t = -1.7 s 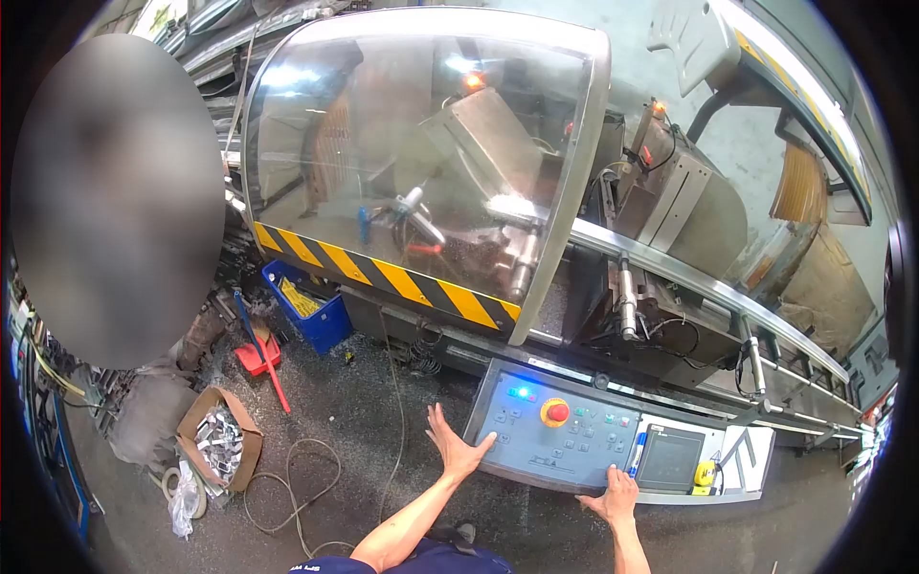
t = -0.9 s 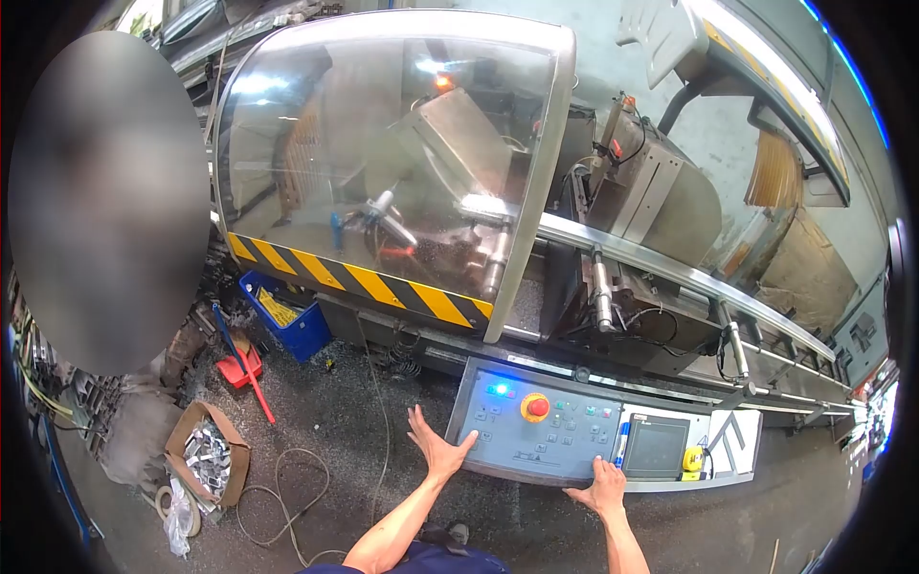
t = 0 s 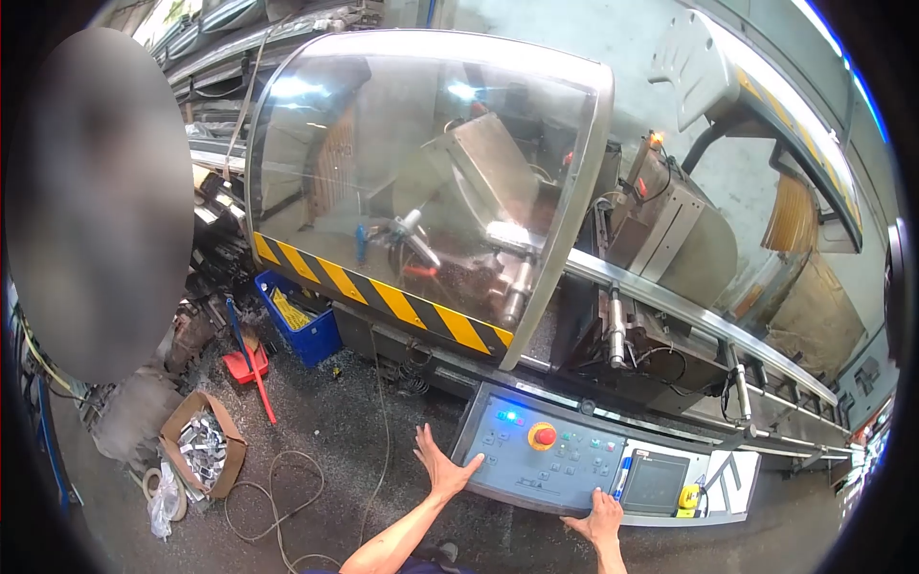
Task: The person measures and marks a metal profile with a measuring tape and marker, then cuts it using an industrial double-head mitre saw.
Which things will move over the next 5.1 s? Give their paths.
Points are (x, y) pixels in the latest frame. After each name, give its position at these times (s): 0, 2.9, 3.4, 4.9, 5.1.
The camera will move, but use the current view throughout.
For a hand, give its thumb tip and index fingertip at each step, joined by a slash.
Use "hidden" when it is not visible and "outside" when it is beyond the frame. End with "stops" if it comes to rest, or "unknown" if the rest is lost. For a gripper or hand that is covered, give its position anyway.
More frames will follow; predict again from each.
right hand: (565, 520)/(598, 492) (520, 511)/(538, 503) (518, 514)/(544, 482) (449, 559)/(434, 546) (437, 557)/(428, 545)

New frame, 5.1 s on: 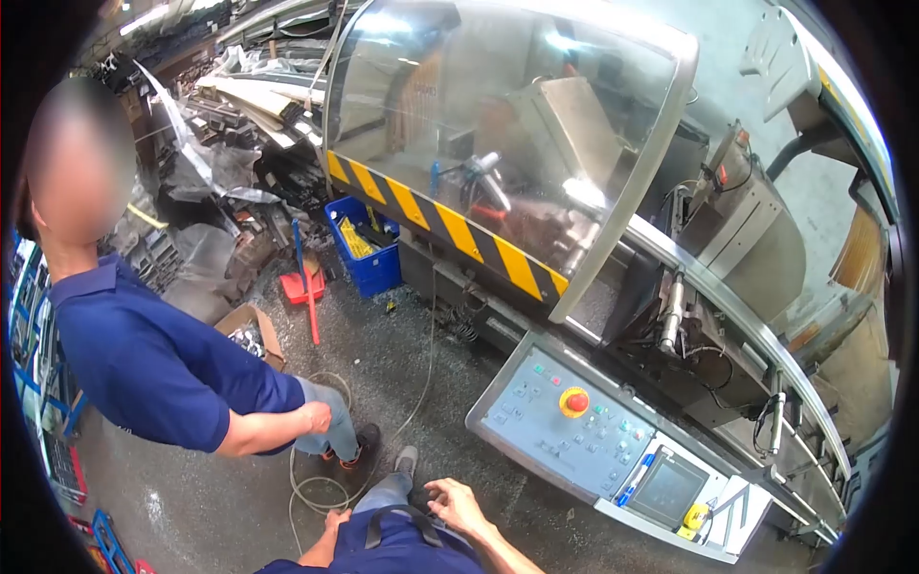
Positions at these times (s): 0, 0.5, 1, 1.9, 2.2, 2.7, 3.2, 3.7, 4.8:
left hand: (354, 510)/(337, 507) (342, 453)/(323, 450) (337, 423)/(336, 424) (427, 168)/(422, 162) (504, 160)/(501, 159) (518, 189)/(518, 184) (319, 436)/(315, 438) (330, 436)/(327, 444) outside
right hand: (432, 502)/(427, 487) (377, 426)/(394, 431) (381, 373)/(372, 359) (513, 195)/(510, 186) (516, 185)/(516, 183) (498, 192)/(503, 198) (481, 230)/(493, 218) (420, 246)/(428, 242) (354, 477)/(353, 477)

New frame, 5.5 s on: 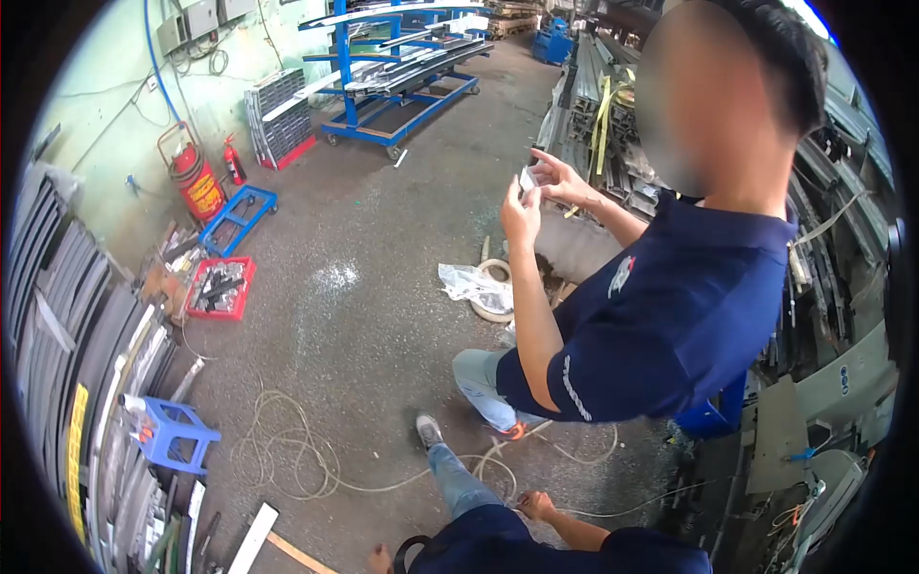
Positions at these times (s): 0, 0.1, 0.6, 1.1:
left hand: (385, 537)/(380, 538) (383, 520)/(378, 522) (327, 374)/(323, 377) (272, 325)/(272, 333)
right hand: (514, 506)/(518, 502) (505, 483)/(508, 481) (477, 401)/(483, 399) (405, 365)/(412, 368)

